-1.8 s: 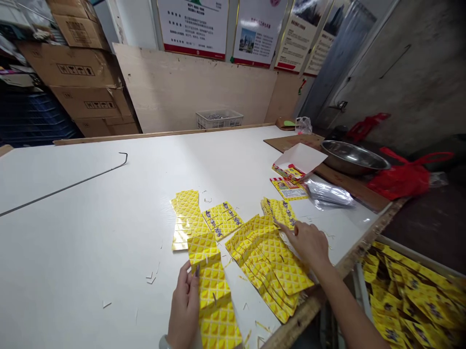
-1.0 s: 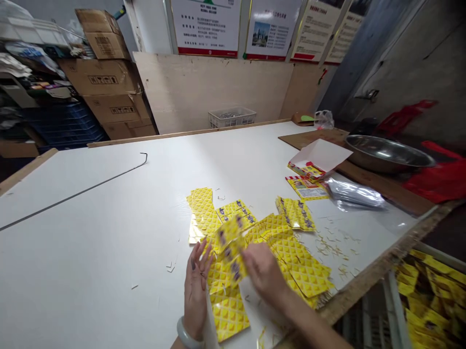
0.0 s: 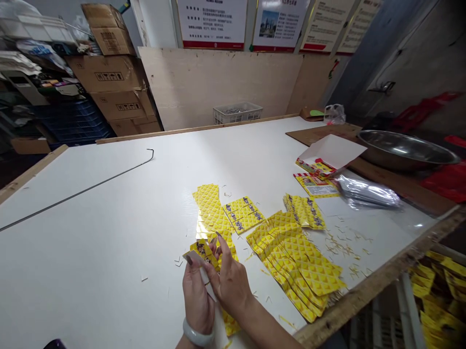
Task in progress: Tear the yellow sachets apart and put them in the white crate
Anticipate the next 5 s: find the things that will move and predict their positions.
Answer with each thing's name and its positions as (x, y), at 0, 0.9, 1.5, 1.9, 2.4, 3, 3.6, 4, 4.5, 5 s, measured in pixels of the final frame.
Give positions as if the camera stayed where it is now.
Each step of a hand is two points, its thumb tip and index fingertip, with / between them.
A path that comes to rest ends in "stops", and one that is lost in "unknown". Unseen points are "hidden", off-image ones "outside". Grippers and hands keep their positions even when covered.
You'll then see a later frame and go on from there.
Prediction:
long yellow patterned strip: (229, 315) (230, 291) (240, 298) (247, 300) (249, 297) (241, 288) (239, 294) (239, 293) (240, 290) (240, 286)
yellow printed sachet bunch: (203, 256) (244, 265) (238, 256) (235, 258) (233, 258) (234, 258) (237, 264) (246, 276) (244, 267) (244, 269)
left hand: (194, 256)/(204, 247) (227, 262)/(220, 239) (229, 262)/(230, 267) (232, 263)/(235, 268) (249, 300)/(236, 280) (238, 281)/(236, 281) (236, 289)/(235, 255) (239, 287)/(236, 253) (226, 269)/(241, 250) (230, 265)/(239, 266)
right hand: (209, 263)/(218, 237) (242, 253)/(247, 263) (238, 253)/(244, 259) (240, 259)/(246, 262) (236, 254)/(240, 256) (238, 254)/(243, 256) (235, 266)/(240, 260) (251, 285)/(254, 269) (251, 291)/(241, 276) (254, 298)/(242, 275)

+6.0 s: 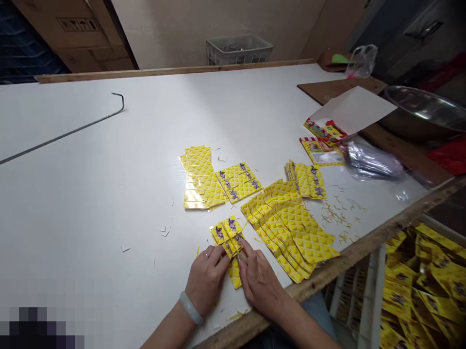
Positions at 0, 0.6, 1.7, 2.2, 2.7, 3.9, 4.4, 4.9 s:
long yellow patterned strip: (232, 254) (231, 255) (238, 258) (240, 258) (239, 258) (241, 252) outside hidden
yellow printed sachet bunch: (230, 238) (231, 239) (239, 255) (242, 259) (242, 258) (243, 251) outside hidden
left hand: (226, 262)/(234, 256) (226, 262)/(233, 259) (227, 267)/(234, 253) (230, 267)/(235, 246) (230, 261)/(233, 246) (233, 270)/(243, 262) (290, 253)/(297, 239) (293, 208)/(287, 194)
right hand: (244, 264)/(238, 243) (249, 270)/(237, 241) (252, 257)/(237, 238) (238, 241)/(236, 239) (235, 236)/(231, 233) (259, 272)/(260, 239) outside outside

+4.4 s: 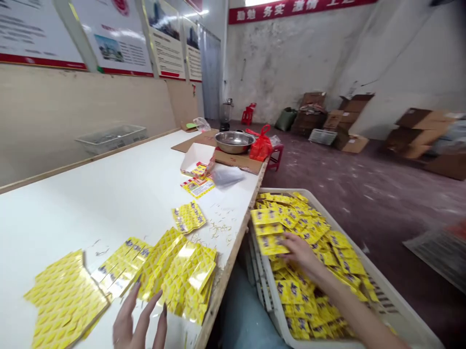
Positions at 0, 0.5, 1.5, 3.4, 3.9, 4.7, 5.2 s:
long yellow patterned strip: hidden (165, 273) (137, 347) outside outside outside outside
yellow printed sachet bunch: hidden (189, 216) (189, 214) (141, 296) (140, 340) (146, 330) outside
left hand: (164, 310)/(162, 291) (176, 253)/(170, 244) (112, 337)/(111, 318) (124, 319)/(120, 288) (130, 326)/(136, 296) (125, 342)/(114, 318) (113, 344)/outside
right hand: (281, 240)/(280, 238) (284, 220)/(287, 216) (203, 210)/(201, 211) (150, 287)/(158, 301) (140, 322)/(121, 326) (148, 307)/(158, 312) (121, 322)/(130, 329)

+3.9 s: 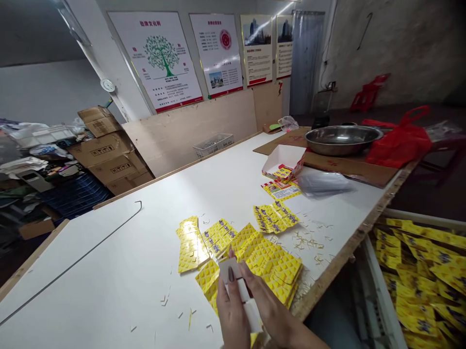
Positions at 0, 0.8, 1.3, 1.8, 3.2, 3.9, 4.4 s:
long yellow patterned strip: (211, 287) (216, 312) (216, 311) (216, 312) (216, 314) (206, 320) (211, 310)
yellow printed sachet bunch: (239, 289) (239, 287) (216, 287) (222, 286) (215, 278) (212, 285) (209, 280)
left hand: (232, 276)/(231, 260) (224, 286)/(217, 267) (213, 284)/(215, 291) (215, 286)/(214, 287) (213, 285)/(218, 290) (213, 298)/(210, 291) (219, 298)/(223, 306)
right hand: (241, 276)/(227, 272) (239, 273)/(245, 282) (220, 272)/(224, 281) (228, 274)/(234, 285) (218, 274)/(229, 276) (216, 279)/(223, 281) (219, 279)/(223, 279)

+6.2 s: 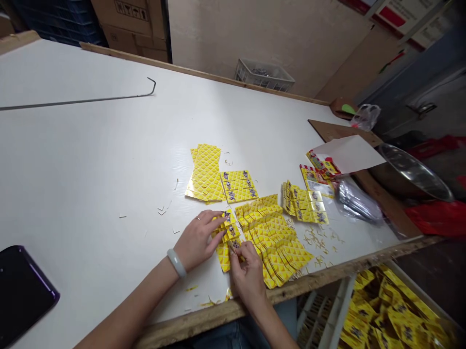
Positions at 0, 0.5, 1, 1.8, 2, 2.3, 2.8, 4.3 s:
long yellow patterned strip: (224, 248) (228, 245) (226, 246) (229, 245) (237, 246) (324, 282) hidden hidden
yellow printed sachet bunch: (231, 233) (232, 238) (228, 238) (229, 242) (237, 244) (325, 281) hidden hidden
left hand: (220, 231)/(226, 223) (219, 237)/(229, 230) (219, 231)/(220, 231) (215, 229)/(222, 226) (217, 233)/(226, 226) unknown
right hand: (235, 251)/(232, 259) (228, 262)/(230, 253) (234, 255)/(227, 256) (245, 252)/(251, 238) (247, 259)/(250, 239) (339, 306)/(330, 295) outside (314, 247)/(315, 239)

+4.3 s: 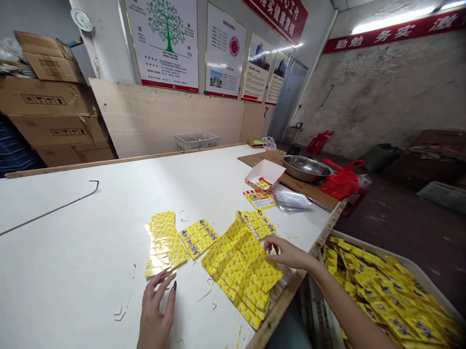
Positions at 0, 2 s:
long yellow patterned strip: (256, 257) (200, 281)
right hand: (267, 259)/(266, 252) (288, 255)/(291, 246)

